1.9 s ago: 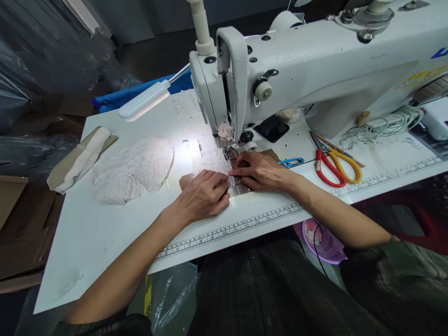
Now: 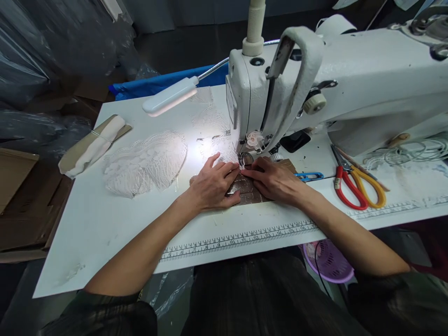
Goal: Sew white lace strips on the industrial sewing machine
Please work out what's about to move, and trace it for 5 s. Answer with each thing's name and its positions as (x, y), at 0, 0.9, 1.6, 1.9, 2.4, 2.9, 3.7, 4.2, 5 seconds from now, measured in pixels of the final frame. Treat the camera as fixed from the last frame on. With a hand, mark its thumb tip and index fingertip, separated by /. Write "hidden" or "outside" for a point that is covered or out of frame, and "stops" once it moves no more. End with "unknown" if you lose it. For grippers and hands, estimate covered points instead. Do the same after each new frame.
white lace piece: (223, 152) (221, 145) (230, 142) (222, 143) stops
white lace piece: hidden hidden hidden (149, 167) (150, 173) (234, 208) (246, 192) (244, 190) (231, 192)
left hand: (240, 191)/(243, 175) (242, 186)/(242, 164) (241, 185)/(233, 152) (225, 172)/(208, 152) (165, 163)/(165, 176) (238, 220)/(230, 214) (220, 188)/(219, 171) (243, 204)/(234, 181) (229, 191)/(217, 175)
right hand: (253, 180)/(241, 174) (258, 159)/(254, 162) (259, 168)/(259, 168) (259, 174)/(251, 167) (259, 174)/(252, 168) (246, 218)/(235, 195) (261, 183)/(264, 180) (248, 177)/(251, 175) (251, 184)/(239, 177)

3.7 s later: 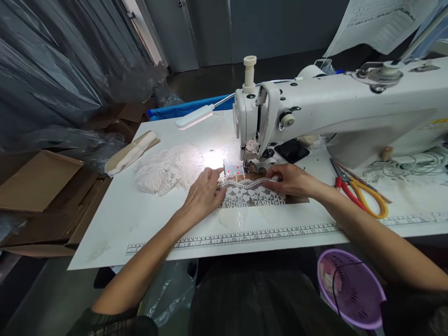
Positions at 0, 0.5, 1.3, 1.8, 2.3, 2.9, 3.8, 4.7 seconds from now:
white lace piece: (249, 193) (246, 190) (235, 193) (235, 192) (233, 191) (234, 194) (239, 190) (239, 188)
left hand: (225, 188)/(226, 175) (244, 201)/(238, 184) (234, 192)/(225, 179) (234, 191)/(224, 178) (233, 191)/(224, 179) (233, 185)/(232, 179) (241, 184)/(244, 173) (242, 184)/(246, 173)
right hand: (262, 187)/(266, 185) (250, 179)/(254, 179) (253, 187)/(243, 181) (255, 193)/(244, 191) (257, 201)/(244, 199) (256, 201)/(243, 199) (254, 192)/(244, 187) (255, 190)/(244, 186)

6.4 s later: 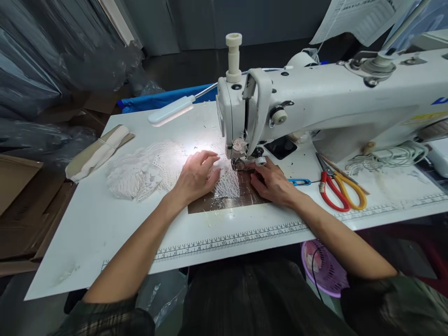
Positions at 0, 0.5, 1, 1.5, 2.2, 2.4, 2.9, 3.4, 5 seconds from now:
white lace piece: (226, 177) (225, 179) (227, 178) (224, 172) (225, 172) (225, 173) (222, 167) (221, 161) (217, 151)
left hand: (222, 172)/(222, 165) (228, 190)/(226, 193) (229, 184)/(230, 183) (233, 192)/(234, 194) (232, 196)/(233, 199) (232, 202)/(235, 199) (234, 203)/(233, 199) (232, 199)/(234, 190) (235, 191)/(233, 171)
right hand: (253, 177)/(243, 167) (239, 200)/(236, 185) (242, 188)/(234, 183) (249, 185)/(235, 179) (247, 188)/(233, 186) (245, 190)/(233, 188) (244, 190)/(233, 189) (244, 183)/(232, 178) unknown

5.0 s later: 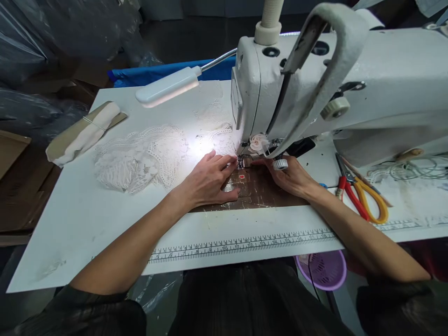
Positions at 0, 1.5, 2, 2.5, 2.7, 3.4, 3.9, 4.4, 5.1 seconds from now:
white lace piece: (148, 157) (143, 166) (163, 168) (238, 253) (246, 202) (240, 197) (225, 198) (224, 194) (223, 195)
left hand: (240, 191)/(240, 168) (151, 162)/(144, 155) (168, 181)/(171, 160) (235, 237)/(235, 223) (208, 188)/(214, 181) (237, 218)/(231, 183) (222, 195)/(214, 173) (222, 190)/(210, 167) (220, 191)/(211, 171)

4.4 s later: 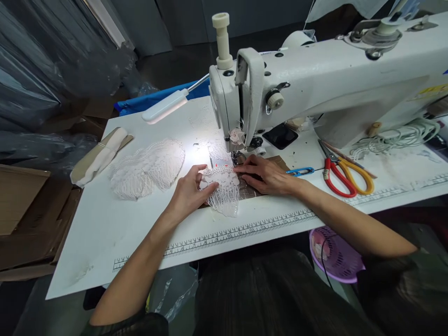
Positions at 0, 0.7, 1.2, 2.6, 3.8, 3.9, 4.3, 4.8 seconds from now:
left hand: (219, 185)/(208, 168) (218, 186)/(209, 171) (219, 185)/(208, 172) (209, 183)/(200, 166) (217, 170)/(217, 165) (215, 170)/(214, 170) (219, 169)/(214, 168) (227, 178)/(222, 178)
right hand: (243, 179)/(233, 172) (243, 183)/(232, 177) (247, 175)/(234, 171) (244, 192)/(233, 191) (244, 193)/(232, 190) (244, 192)/(233, 191) (245, 192)/(233, 191) (233, 180)/(229, 167)

